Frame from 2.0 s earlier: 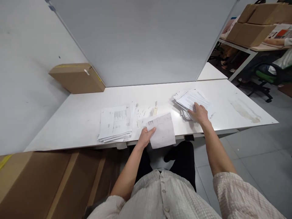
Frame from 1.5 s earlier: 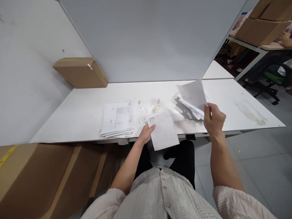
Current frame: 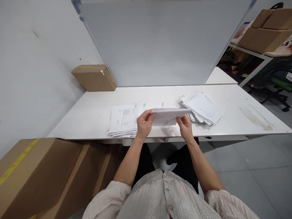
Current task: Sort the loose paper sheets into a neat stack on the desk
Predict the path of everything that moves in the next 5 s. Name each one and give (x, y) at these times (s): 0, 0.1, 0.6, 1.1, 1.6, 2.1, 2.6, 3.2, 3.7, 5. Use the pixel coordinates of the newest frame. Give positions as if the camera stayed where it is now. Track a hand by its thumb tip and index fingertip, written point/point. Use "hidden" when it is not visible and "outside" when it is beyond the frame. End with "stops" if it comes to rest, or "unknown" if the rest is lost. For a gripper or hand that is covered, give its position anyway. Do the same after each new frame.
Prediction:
paper sheets with handwritten top page: (168, 116) (166, 119) (165, 120) (165, 120) (165, 119) (165, 119) (165, 123) (165, 126) (169, 141) (171, 137)
left hand: (155, 115)/(156, 111) (155, 115)/(156, 111) (155, 113)/(157, 112) (156, 112)/(156, 110) (156, 112)/(156, 109) (151, 111)/(150, 110) (153, 126)/(152, 120) (151, 121)/(149, 127) (161, 126)/(162, 130) (156, 122)/(158, 117)
right hand: (178, 118)/(177, 117) (176, 119)/(175, 118) (176, 118)/(175, 117) (177, 118)/(176, 116) (176, 118)/(177, 116) (173, 124)/(171, 122) (183, 119)/(183, 118) (178, 127)/(178, 128) (176, 138)/(174, 129) (175, 138)/(174, 132)

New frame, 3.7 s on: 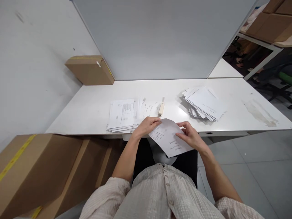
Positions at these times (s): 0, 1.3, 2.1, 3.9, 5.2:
paper sheets with handwritten top page: (170, 137) (172, 132) (171, 130) (123, 114) (123, 114)
paper sheets with blank top page: (204, 102) (204, 102) (204, 102) (204, 102) (198, 99)
left hand: (162, 122)/(163, 126) (157, 117)/(158, 112) (155, 116)/(160, 111) (156, 119)/(159, 112) (159, 116)/(157, 109)
right hand: (178, 134)/(176, 125) (176, 134)/(175, 127) (175, 132)/(175, 126) (150, 109)/(150, 106) (210, 103)/(210, 105)

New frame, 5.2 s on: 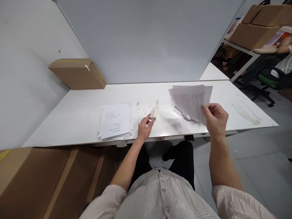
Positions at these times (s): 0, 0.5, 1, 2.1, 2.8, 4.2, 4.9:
paper sheets with blank top page: (191, 103) (185, 124) (168, 131) (163, 124) (162, 123) (162, 123) (163, 135)
left hand: (153, 121)/(151, 113) (149, 123)/(150, 121) (152, 124)/(155, 127) (152, 123)/(154, 118) (151, 121)/(153, 120) (149, 118)/(149, 125) (151, 124)/(146, 133)
right hand: (202, 107)/(202, 108) (197, 121)/(197, 121) (179, 121)/(179, 124) (174, 121)/(173, 118) (174, 116)/(174, 115) (174, 113)/(176, 118) (169, 135)/(168, 135)

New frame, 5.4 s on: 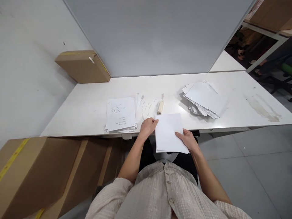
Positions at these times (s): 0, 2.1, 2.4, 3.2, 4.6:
paper sheets with blank top page: (170, 133) (122, 114) stops
paper sheets with gray-smudged top page: hidden hidden (201, 94) (210, 97) (165, 123)
left hand: (158, 120)/(156, 125) (156, 118)/(159, 111) (153, 118)/(159, 110) (154, 118)/(159, 110) (160, 121)/(160, 117)
right hand: (176, 133)/(174, 131) (141, 107)/(145, 106) (198, 99)/(203, 93) (204, 100)/(203, 101) (204, 103)/(200, 105)

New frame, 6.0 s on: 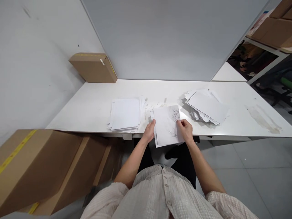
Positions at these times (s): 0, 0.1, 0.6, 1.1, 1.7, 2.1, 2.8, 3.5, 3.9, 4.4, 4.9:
paper sheets with gray-smudged top page: (167, 125) (166, 126) (172, 116) (169, 115) (169, 141) (174, 134) (176, 130) (181, 133) (140, 114) (122, 115) (122, 115)
left hand: (155, 119)/(161, 120) (157, 120)/(162, 121) (159, 115)/(161, 110) (159, 115)/(161, 114) (156, 121)/(157, 124) (156, 116)/(159, 112) (158, 117)/(164, 112) (156, 120)/(164, 112) unknown
right hand: (178, 121)/(179, 124) (176, 121)/(177, 125) (184, 115)/(183, 111) (179, 117)/(178, 113) (175, 139)/(173, 137) (179, 134)/(179, 133) (181, 130)/(181, 131) (187, 132)/(186, 131) (153, 113)/(152, 113) (150, 109)/(153, 109) (202, 111)/(202, 109)

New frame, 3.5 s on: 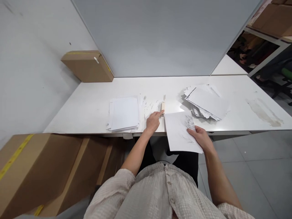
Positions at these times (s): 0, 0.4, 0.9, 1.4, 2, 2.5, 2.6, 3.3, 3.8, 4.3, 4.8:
paper sheets with gray-smudged top page: (182, 131) (139, 114) (121, 115) stops
paper sheets with printed text: hidden hidden hidden (207, 97) (216, 92) (175, 125) (172, 124) (170, 123) (175, 124) (169, 125) (171, 115)
right hand: (188, 130)/(187, 129) (152, 112)/(151, 112) (149, 108)/(153, 107) (202, 107)/(202, 106) (226, 100)/(223, 101) (200, 114)/(197, 116) (205, 108)/(204, 106) (216, 103)/(213, 104) (190, 117)/(190, 121) (181, 121)/(182, 119) (183, 116)/(182, 115)

